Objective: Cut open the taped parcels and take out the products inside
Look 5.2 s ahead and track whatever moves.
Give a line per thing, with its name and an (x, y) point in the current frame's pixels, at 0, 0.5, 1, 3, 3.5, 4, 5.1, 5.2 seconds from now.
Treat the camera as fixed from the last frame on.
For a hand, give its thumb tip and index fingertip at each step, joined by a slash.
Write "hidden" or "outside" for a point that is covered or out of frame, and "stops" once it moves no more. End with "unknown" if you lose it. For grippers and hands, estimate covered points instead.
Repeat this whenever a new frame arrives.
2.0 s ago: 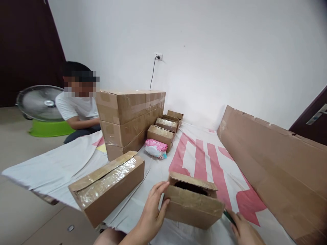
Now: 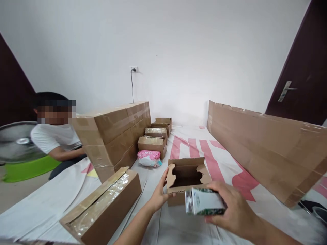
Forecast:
small open cardboard box: (187, 181) (199, 175) (199, 175) (191, 181) (192, 199) (192, 199) (189, 201) (189, 201)
green and white drink carton: (205, 202) (204, 198) (203, 195) (192, 212) stops

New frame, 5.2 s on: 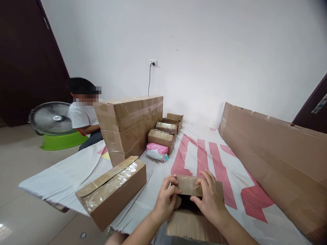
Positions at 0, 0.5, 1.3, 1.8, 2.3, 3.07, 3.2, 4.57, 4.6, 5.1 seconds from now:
small open cardboard box: (195, 206) (195, 207) (200, 201) (203, 197) (205, 197) (203, 184) stops
left hand: (174, 189)/(181, 194) (173, 190)/(181, 193) (176, 183)/(181, 188) (178, 180)/(183, 184) (178, 180)/(183, 183) (180, 178)/(181, 172) (180, 174)/(182, 173) (183, 189)/(185, 172) stops
right hand: (196, 195)/(196, 187) (200, 186)/(196, 191) (202, 187)/(194, 183) (210, 185)/(207, 189) (220, 180)/(220, 185) (226, 189)/(225, 184) (222, 191)/(219, 189) (208, 209)/(205, 213) (210, 207)/(207, 213) (212, 211)/(207, 211)

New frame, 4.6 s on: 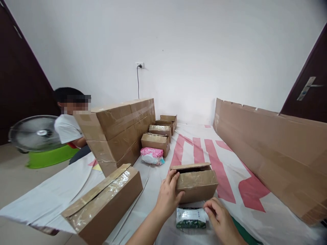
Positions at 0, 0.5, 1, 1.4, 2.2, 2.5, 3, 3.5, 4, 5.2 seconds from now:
small open cardboard box: (195, 184) (195, 184) (187, 183) (171, 178) (171, 178) (171, 178) (160, 173) (154, 163) (149, 163) (151, 151)
green and white drink carton: (192, 218) (192, 218) (192, 218) (192, 218) (178, 191) (177, 205) (170, 192) (164, 180) (156, 182) (153, 166)
left hand: (179, 191)/(180, 174) (177, 191)/(179, 175) (174, 199)/(165, 185) (155, 203)/(150, 194) (164, 200)/(165, 184) (165, 219)/(166, 198) (161, 203)/(161, 186) (153, 189)/(155, 177) (156, 187)/(155, 179) (156, 173)/(153, 163)
right hand: (207, 207)/(205, 212) (209, 210)/(205, 210) (204, 195)/(205, 185) (199, 198)/(200, 187) (192, 195)/(190, 181) (193, 214)/(191, 197) (180, 191)/(179, 174) (171, 180)/(171, 170) (165, 188)/(166, 175) (167, 185)/(165, 180)

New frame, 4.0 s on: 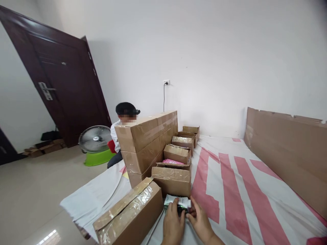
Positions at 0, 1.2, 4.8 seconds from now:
small open cardboard box: (172, 180) (173, 165) (173, 165)
green and white drink carton: (178, 204) (175, 183) (175, 183)
cardboard box with shiny tape: (131, 214) (131, 214) outside
left hand: (179, 211)/(178, 200) (178, 191)/(175, 179) outside/(201, 243)
right hand: (189, 214)/(189, 197) (191, 211)/(189, 204) unknown

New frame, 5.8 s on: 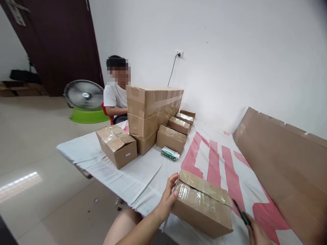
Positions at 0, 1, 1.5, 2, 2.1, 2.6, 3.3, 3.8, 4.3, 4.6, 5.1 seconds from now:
green utility knife: (244, 216) (243, 203) (222, 200) (230, 202) (225, 201) (246, 215) (258, 244) stops
cardboard box with shiny tape: (202, 203) (201, 204) (201, 203) (202, 204) (201, 204) (204, 207) (208, 209) (212, 209) (209, 210) (208, 206) (207, 206)
left hand: (176, 190)/(179, 176) (177, 188)/(182, 176) (177, 187)/(182, 176) (177, 187)/(182, 176) (178, 187)/(182, 176) (177, 187)/(182, 176) (181, 188)/(184, 179) (186, 180)/(191, 187) (192, 191)/(192, 170) (192, 192)/(193, 182) (185, 219)/(191, 172)
right hand: (248, 225)/(241, 214) (262, 214)/(232, 198) (229, 207)/(209, 191) (239, 210)/(214, 192) (235, 208)/(212, 193) (257, 219)/(236, 204) (241, 225)/(237, 214) (256, 232)/(247, 239) (222, 228)/(215, 201) (213, 206)/(210, 190) (211, 209)/(213, 207)

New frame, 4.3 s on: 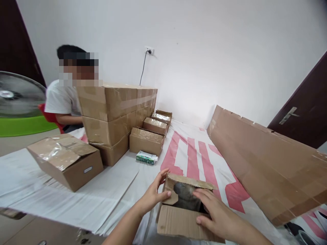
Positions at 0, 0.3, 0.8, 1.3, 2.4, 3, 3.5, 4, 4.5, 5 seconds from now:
cardboard box with shiny tape: (188, 206) (187, 202) (186, 203) (176, 178) (189, 158) (189, 158) (189, 158) (186, 158) (184, 169) (189, 172)
white plastic pouch: (187, 196) (187, 196) (185, 197) (219, 156) (183, 198) (193, 176) (183, 196) (186, 200) (189, 203) (187, 202)
left hand: (171, 192)/(170, 171) (171, 193)/(172, 182) (166, 224)/(170, 173) (162, 181)/(153, 161) (169, 203)/(166, 203) (183, 177)/(182, 171) (175, 195)/(171, 180) (171, 201)/(174, 190) (171, 195)/(173, 185) (169, 188)/(169, 184)
right hand: (200, 219)/(193, 195) (192, 200)/(189, 186) (191, 204)/(193, 201) (230, 167)/(228, 162) (197, 205)/(196, 199) (207, 177)/(204, 178) (194, 201)/(194, 198) (199, 159)/(197, 159) (197, 184)/(197, 178) (205, 176)/(204, 172)

